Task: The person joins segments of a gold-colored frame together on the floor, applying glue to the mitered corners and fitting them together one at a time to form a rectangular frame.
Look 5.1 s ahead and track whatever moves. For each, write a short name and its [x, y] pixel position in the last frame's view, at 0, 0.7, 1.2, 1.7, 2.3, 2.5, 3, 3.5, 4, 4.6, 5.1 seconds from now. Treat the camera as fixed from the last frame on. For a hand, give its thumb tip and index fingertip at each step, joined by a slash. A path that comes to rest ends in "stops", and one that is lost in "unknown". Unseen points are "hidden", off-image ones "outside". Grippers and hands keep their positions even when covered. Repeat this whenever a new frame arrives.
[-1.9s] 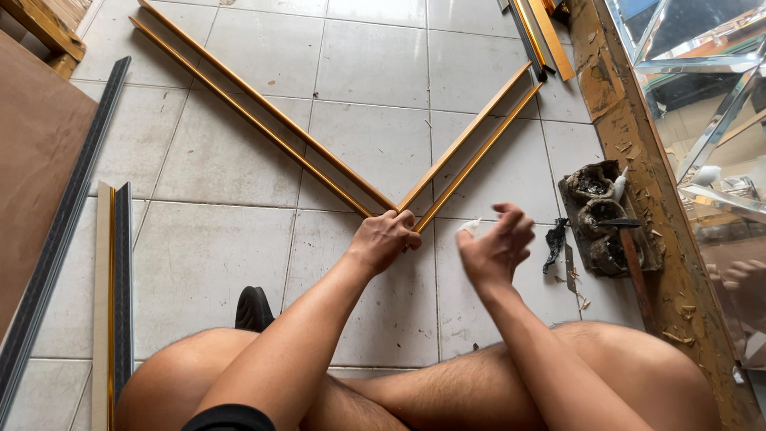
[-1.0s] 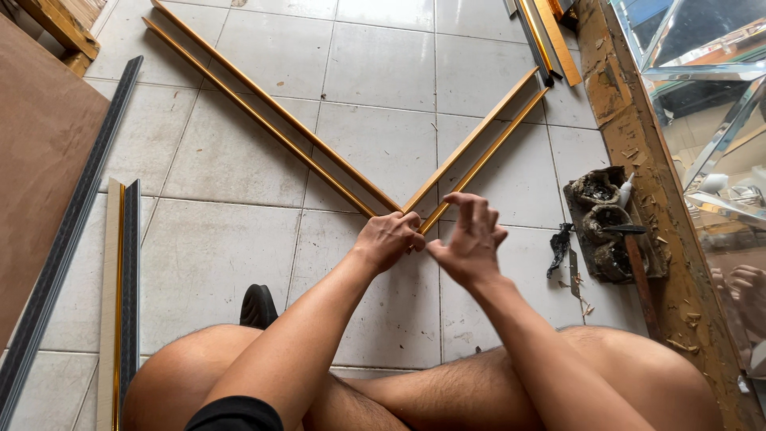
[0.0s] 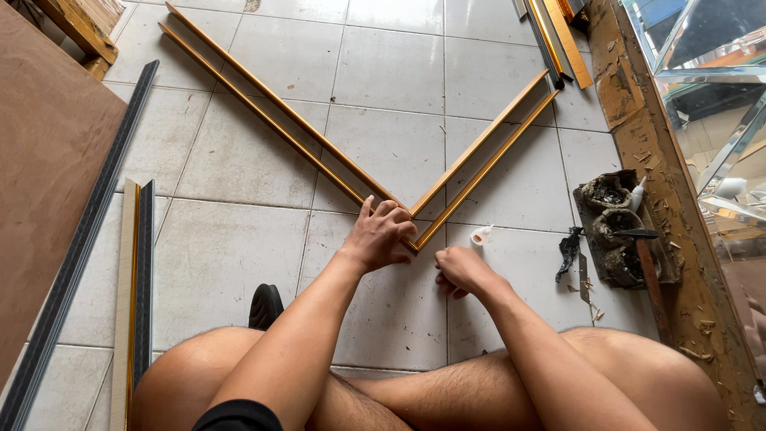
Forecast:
gold L-shaped frame half: [290, 142] [291, 139] [296, 142] [288, 143] [294, 128] [303, 106] [301, 103] [297, 113] [303, 115] [293, 111] [296, 109]
small white glue bottle: [480, 237] [480, 237] [480, 237] [480, 237] [480, 237] [480, 237] [480, 237] [480, 237] [481, 234] [439, 210] [442, 215]
left hand: [406, 261]/[411, 235] [407, 245]/[405, 232] [397, 268]/[418, 229] [371, 187]/[345, 202] [367, 191]/[347, 179] [363, 172]/[347, 153] [370, 169]/[351, 147] [378, 174]/[357, 158] stops
right hand: [439, 259]/[436, 276] [443, 207]/[439, 224] [439, 210]/[438, 221] [425, 219]/[429, 227] [418, 216]/[429, 219] [406, 225]/[418, 213] [395, 238]/[404, 223] [413, 241]/[408, 212] [466, 245]/[484, 221] [437, 219]/[436, 210] [439, 224]/[437, 214]

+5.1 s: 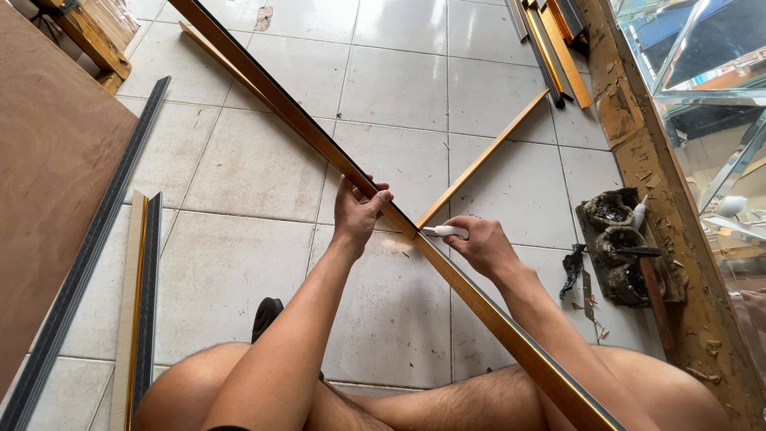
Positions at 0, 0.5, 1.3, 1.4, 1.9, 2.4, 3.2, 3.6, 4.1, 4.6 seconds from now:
gold L-shaped frame half: [306, 127] [306, 126] [305, 125] [304, 125] [303, 125] [270, 126] [263, 121] [262, 125] [302, 123] [296, 132]
small white glue bottle: [449, 231] [446, 233] [447, 234] [446, 234] [448, 233] [490, 233] [491, 239] stops
left hand: [390, 191]/[370, 176] [393, 192]/[371, 177] [393, 192]/[372, 178] [394, 192]/[372, 177] [394, 191]/[372, 177] [385, 197]/[363, 184] [382, 191]/[359, 178] [381, 190]/[356, 181] [393, 200]/[366, 192] [389, 198]/[362, 193]
right hand: [445, 240]/[443, 230] [442, 239]/[437, 229] [443, 238]/[436, 230] [442, 238]/[437, 229] [443, 238]/[437, 228] [483, 239]/[485, 224] [415, 280]/[433, 239] [437, 238]/[444, 228] [451, 221]/[446, 231] [452, 217]/[446, 226]

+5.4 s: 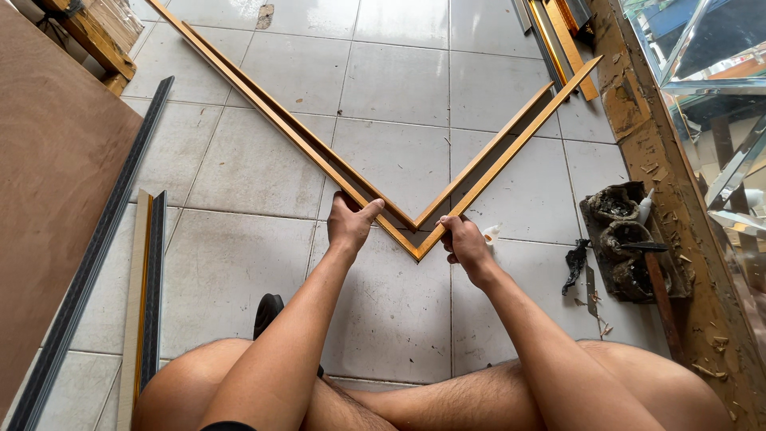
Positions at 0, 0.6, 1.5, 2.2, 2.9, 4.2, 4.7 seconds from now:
gold L-shaped frame half: [294, 138] [302, 136] [304, 133] [314, 132] [368, 125] [344, 119] [368, 121]
small white glue bottle: [490, 235] [490, 235] [490, 235] [490, 235] hidden [484, 226] [434, 226]
left hand: [382, 203]/[357, 203] [385, 198]/[359, 197] [382, 195]/[357, 194] [382, 188]/[354, 183] [423, 203]/[399, 186] [322, 195]/[318, 203] [326, 211]/[322, 217]
right hand: [443, 221]/[438, 227] [442, 222]/[435, 227] [439, 218]/[434, 224] [438, 219]/[434, 223] [464, 212]/[464, 221] [473, 223]/[472, 219] [426, 236]/[427, 231]

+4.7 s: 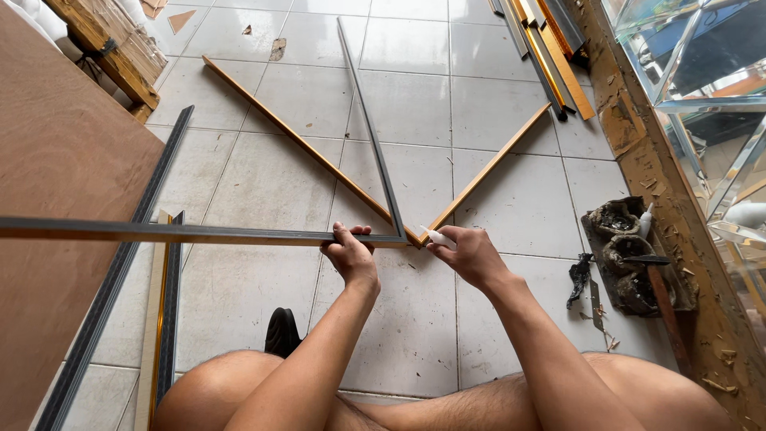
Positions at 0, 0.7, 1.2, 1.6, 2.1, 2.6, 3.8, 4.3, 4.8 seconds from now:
gold L-shaped frame half: [375, 141] [393, 140] [393, 140] [392, 141] [392, 139] [394, 143] [421, 141] [394, 145] [307, 151]
small white glue bottle: [438, 238] [434, 246] [431, 247] [431, 247] [431, 247] [499, 244] [507, 253] stops
left hand: [335, 226]/[332, 232] [333, 233]/[340, 237] [332, 233]/[341, 237] [332, 234]/[341, 237] [332, 234]/[342, 237] [333, 230]/[337, 235] [421, 207]/[409, 211] [420, 205]/[427, 207] [364, 170]/[351, 172]
right hand: [431, 248]/[432, 243] [423, 254]/[423, 250] [422, 255]/[420, 251] [426, 255]/[419, 250] [427, 256]/[420, 250] [487, 249]/[490, 238] [440, 228]/[453, 248] [462, 227]/[455, 236] [487, 222]/[476, 225]

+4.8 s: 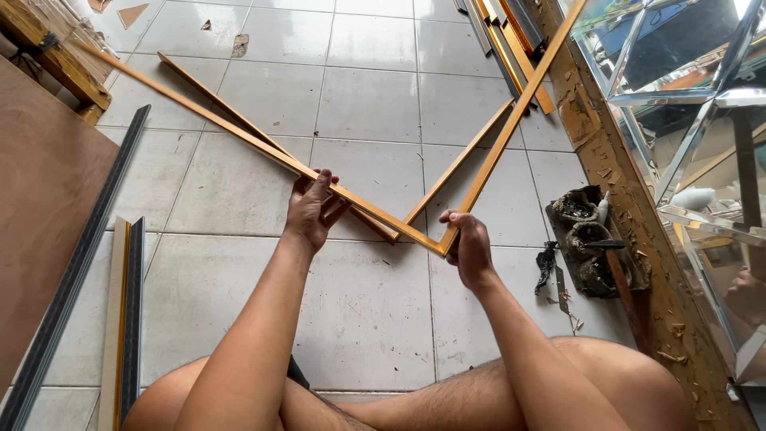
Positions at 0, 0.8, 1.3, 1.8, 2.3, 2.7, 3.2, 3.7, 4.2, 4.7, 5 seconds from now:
gold L-shaped frame half: [269, 151] [240, 175] [251, 198] [332, 189] [421, 176] [429, 147] [453, 98] [456, 99] [452, 105] [441, 126] [425, 130]
gold L-shaped frame half: [268, 140] [268, 140] [268, 140] [268, 140] [275, 144] [244, 145] [227, 134] [206, 125] [195, 120] [209, 107] [216, 101]
left hand: [329, 168]/[317, 171] [380, 186]/[355, 193] [340, 169]/[333, 181] [323, 177]/[325, 181] [399, 252]/[399, 218] [369, 254]/[368, 227] [299, 240]/[300, 238] [289, 236]/[317, 226] [285, 242]/[277, 231] [304, 244]/[308, 236] [303, 252]/[308, 245]
right hand: [453, 217]/[443, 220] [438, 197]/[418, 210] [428, 166]/[419, 187] [413, 138]/[409, 160] [383, 199]/[406, 192] [393, 206]/[424, 183] [421, 187]/[432, 178] [437, 197]/[449, 178] [432, 206]/[446, 190] [415, 246]/[426, 236] [404, 253]/[412, 248]

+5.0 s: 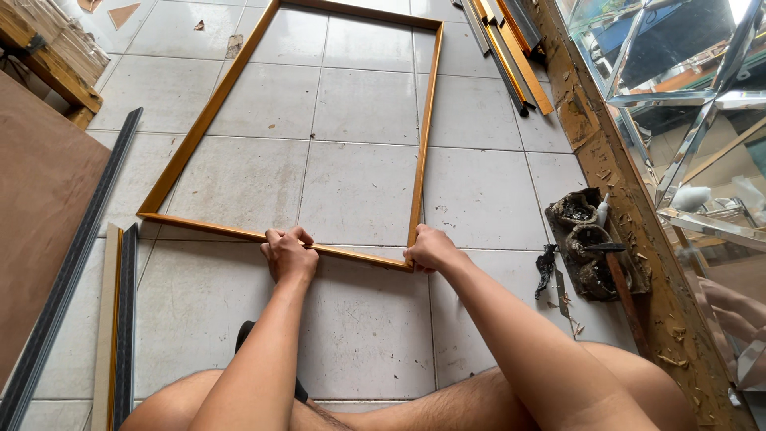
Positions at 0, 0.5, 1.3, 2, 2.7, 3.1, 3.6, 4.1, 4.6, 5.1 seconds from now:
gold L-shaped frame half: [426, 129] [431, 127] [431, 127] [431, 127] [431, 127] [429, 140] [428, 150] stops
gold L-shaped frame half: [215, 101] [213, 111] [213, 111] [213, 111] [213, 111] [213, 119] [212, 125] stops
left hand: [304, 253]/[309, 246] [397, 275]/[410, 248] [393, 251]/[387, 227] [387, 256]/[385, 234] [388, 268]/[392, 249] [398, 266]/[395, 258] [401, 260]/[397, 259] [400, 262]/[399, 258] stops
right hand: [407, 253]/[414, 248] [472, 274]/[452, 261] [459, 272]/[447, 258] [482, 258]/[504, 223] [428, 239]/[435, 264] [412, 238]/[422, 269] [413, 239]/[419, 267] stops

